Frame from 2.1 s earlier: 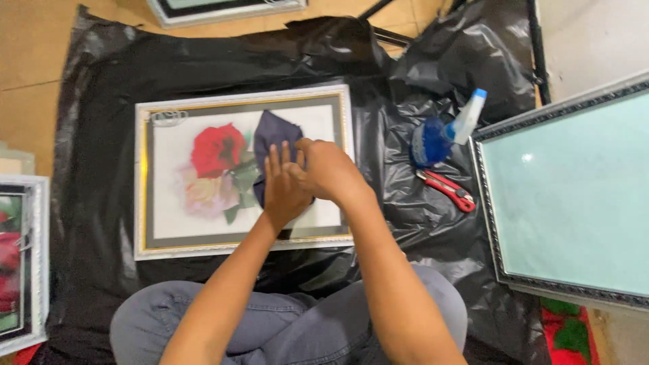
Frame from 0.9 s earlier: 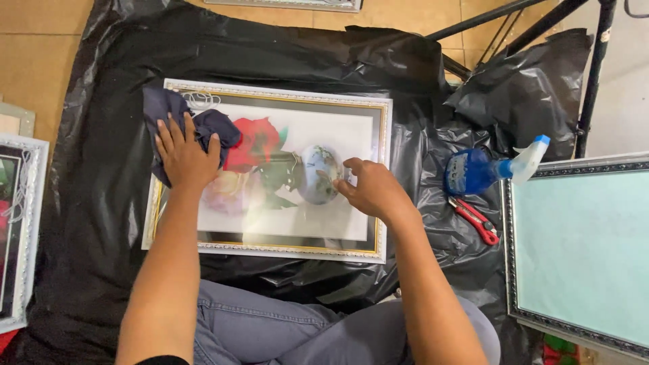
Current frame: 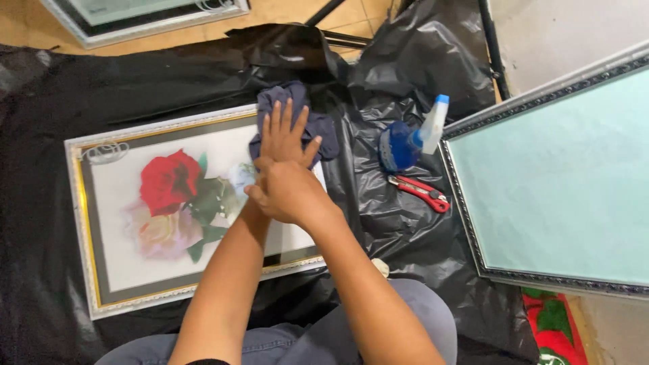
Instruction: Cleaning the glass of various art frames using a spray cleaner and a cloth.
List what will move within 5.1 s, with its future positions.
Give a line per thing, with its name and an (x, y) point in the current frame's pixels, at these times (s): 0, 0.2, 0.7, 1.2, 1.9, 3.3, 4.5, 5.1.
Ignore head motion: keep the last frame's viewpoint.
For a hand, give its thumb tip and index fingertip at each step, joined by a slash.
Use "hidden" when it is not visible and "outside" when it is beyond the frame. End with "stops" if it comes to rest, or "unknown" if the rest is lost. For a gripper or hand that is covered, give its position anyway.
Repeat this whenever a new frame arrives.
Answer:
dark blue cloth: (294, 117) (282, 117) (152, 142) (141, 216) (47, 299) (47, 337) stops
framed rose and vase picture: (198, 208) (198, 208) (198, 208) (198, 208) (210, 224) (185, 217) outside outside
left hand: (320, 141)/(306, 108) (305, 131)/(287, 99) (182, 152)/(153, 129) (177, 216)/(148, 199) (63, 299)/(53, 284) (72, 261)/(77, 273) (101, 239)/(135, 210) (97, 243)/(138, 216)
right hand: (254, 191)/(261, 168) (255, 187)/(261, 165) (257, 193)/(264, 171) (269, 206)/(283, 186) (292, 214)/(317, 200) (202, 252)/(224, 189) unknown

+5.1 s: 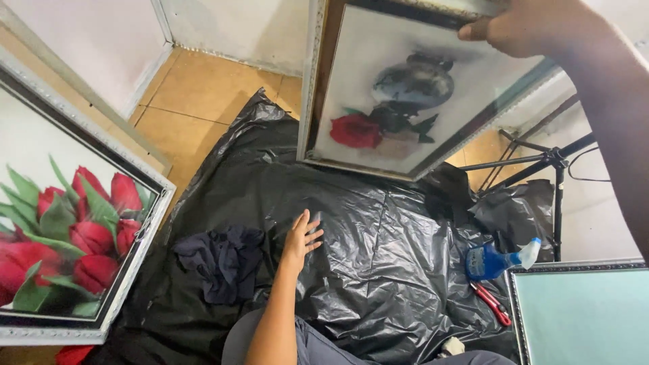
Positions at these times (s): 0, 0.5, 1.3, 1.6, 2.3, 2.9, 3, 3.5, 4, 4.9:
framed rose and vase picture: (406, 96) (404, 92) (402, 87) (400, 86) (400, 84) (395, 79) (395, 79) (392, 80) (392, 79) (401, 94)
white Surabaya photo frame: (406, 1) (406, 1) (406, 1) (406, 1) (406, 1) (406, 1) (406, 1) (406, 1) (406, 1) (412, 29)
left hand: (305, 214)/(310, 213) (309, 211)/(309, 215) (307, 218)/(311, 218) (314, 221)/(313, 219) (399, 32)/outside (392, 28)/(395, 10) (390, 25)/(394, 10) (387, 22)/(394, 6) (410, 26)/(395, 4) (373, 22)/(374, 10)

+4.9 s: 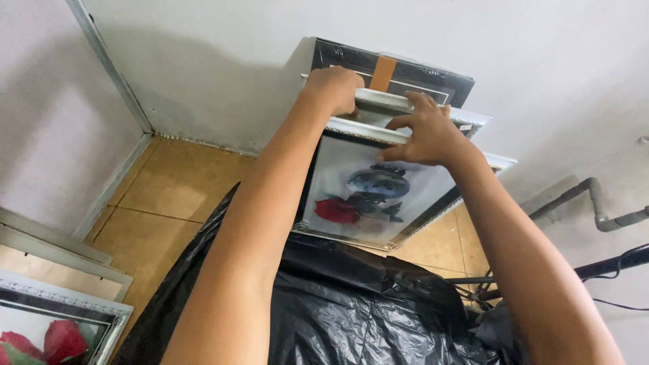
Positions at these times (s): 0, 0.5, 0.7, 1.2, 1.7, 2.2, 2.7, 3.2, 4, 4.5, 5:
framed rose and vase picture: (377, 191) (368, 187) (369, 187) (364, 186) (367, 164) (369, 157) (367, 141) (339, 202) stops
white Surabaya photo frame: (390, 117) (363, 115) (329, 127) (221, 158) (185, 181) (195, 177) (196, 175) (200, 171) (257, 239) (282, 310) (293, 336)
left hand: (348, 111)/(349, 99) (335, 82)/(331, 69) (306, 66)/(295, 53) (168, 100)/(143, 88) (114, 143)/(86, 148) (122, 143)/(87, 141) (123, 147)/(86, 145) (136, 143)/(97, 143) (161, 150)/(98, 175) (182, 309)/(171, 313) (180, 320)/(172, 330)
right hand: (380, 161)/(390, 131) (377, 160)/(387, 137) (380, 161)/(391, 137) (389, 164)/(409, 156) (392, 133)/(408, 125) (392, 120)/(407, 115) (393, 111)/(399, 70) (362, 252)/(373, 218) outside outside (401, 355)/(416, 360)

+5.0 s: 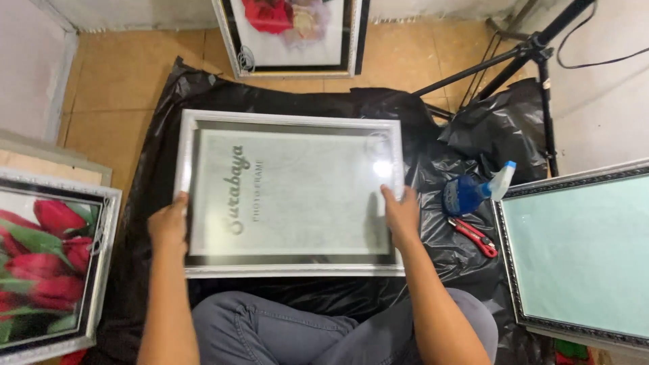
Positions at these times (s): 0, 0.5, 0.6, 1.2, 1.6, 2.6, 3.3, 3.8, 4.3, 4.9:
dark blue cloth: (184, 238) (184, 238) (184, 238) (161, 246) (220, 242) (401, 239) (290, 244) (290, 244) (234, 229) (230, 170)
white Surabaya photo frame: (290, 195) (322, 199) (322, 202) (317, 202) (322, 191) stops
left hand: (183, 194)/(184, 205) (221, 200)/(221, 216) (222, 200)/(220, 215) (176, 241)/(162, 233) (215, 232)/(202, 236) (421, 267)/(411, 239) (267, 240)/(254, 217) (230, 260)/(194, 231) (225, 261)/(193, 228) (229, 252)/(192, 227)
right hand: (382, 183)/(402, 189) (396, 187)/(415, 195) (394, 188)/(414, 196) (399, 191)/(421, 190) (400, 183)/(409, 171) (418, 166)/(414, 162) (373, 187)/(376, 182) (305, 245)/(301, 210) (235, 255)/(223, 234) (229, 181)/(224, 170)

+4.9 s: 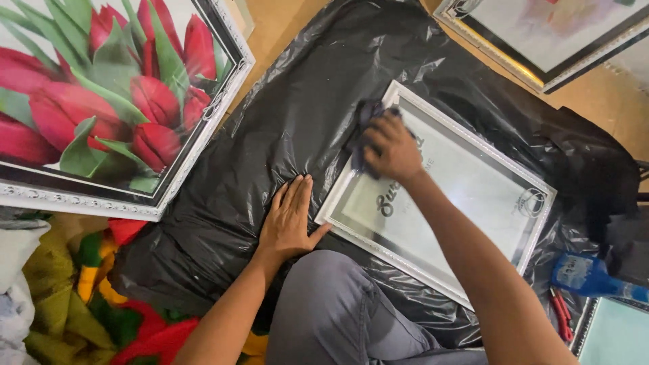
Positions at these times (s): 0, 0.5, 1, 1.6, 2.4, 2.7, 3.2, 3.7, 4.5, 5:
dark blue cloth: (373, 137) (365, 144) (339, 213) (416, 123) (488, 174) (499, 187) (409, 123) (363, 202) (492, 309) (527, 246)
left hand: (330, 226)/(309, 178) (329, 230)/(314, 181) (313, 238)/(322, 196) (331, 235)/(335, 207) (329, 235)/(333, 207) (330, 235)/(334, 206) (335, 234)/(339, 205) (321, 237)/(330, 199) (320, 240)/(321, 198) (320, 234)/(319, 193)
right hand: (363, 147)/(366, 133) (353, 152)/(356, 138) (328, 230)/(327, 210) (406, 121)/(416, 110) (488, 169)/(494, 160) (500, 178)/(509, 170) (410, 114)/(414, 112) (345, 214)/(345, 192) (495, 338)/(484, 301) (517, 245)/(538, 225)

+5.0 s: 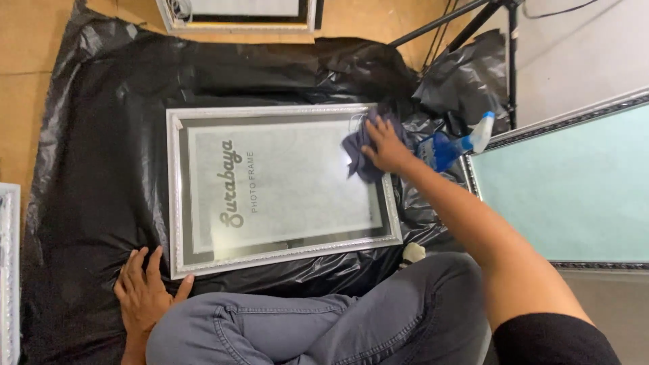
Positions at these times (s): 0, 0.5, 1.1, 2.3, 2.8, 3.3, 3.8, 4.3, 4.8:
dark blue cloth: (371, 145) (374, 176) (344, 220) (292, 237) (328, 230) (387, 210) (305, 204) (187, 231) (305, 184)
left hand: (189, 279)/(157, 249) (183, 273)/(162, 242) (189, 283)/(164, 256) (170, 279)/(166, 251) (271, 232)/(254, 205) (378, 221)/(370, 200) (300, 212)/(296, 182) (203, 207)/(173, 202) (343, 183)/(325, 163)
right hand: (364, 150)/(367, 123) (377, 193)/(362, 165) (346, 240)/(321, 221) (296, 255)/(270, 235) (342, 190)/(342, 168) (340, 185)/(334, 168) (337, 187)/(333, 170) (332, 189)/(329, 172) (336, 174)/(329, 159)

